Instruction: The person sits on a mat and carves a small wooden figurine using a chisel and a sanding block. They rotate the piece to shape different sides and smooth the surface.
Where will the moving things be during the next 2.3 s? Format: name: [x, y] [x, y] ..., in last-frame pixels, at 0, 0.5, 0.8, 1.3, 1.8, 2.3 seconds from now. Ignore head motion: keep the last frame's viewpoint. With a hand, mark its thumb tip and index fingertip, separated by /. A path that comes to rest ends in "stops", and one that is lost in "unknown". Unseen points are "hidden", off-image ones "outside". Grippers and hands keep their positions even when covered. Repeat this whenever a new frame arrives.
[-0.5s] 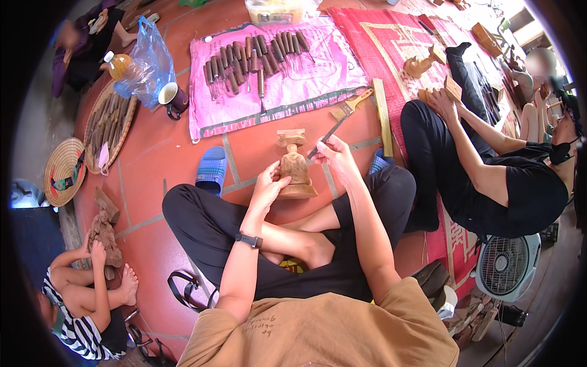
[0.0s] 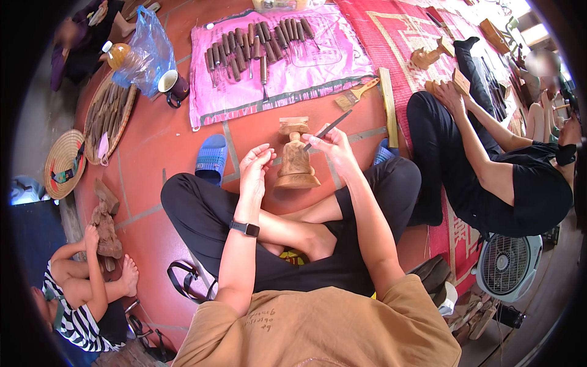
small wooden figurine: [295, 156] [294, 156] [295, 153] [301, 152] [300, 151] [307, 149]
thin metal chisel: [327, 129] [315, 133] [317, 138] [327, 159] [339, 159] [336, 166]
left hand: [266, 152]/[268, 146] [300, 182]/[282, 151] [313, 178]/[286, 161] [319, 182]/[291, 164] [309, 184]/[293, 162] [319, 182]/[302, 160]
right hand: [311, 138]/[315, 139] [297, 145]/[304, 142] [299, 148]/[308, 145] [311, 161]/[316, 162] [320, 161]/[321, 161] [315, 167]/[316, 164]

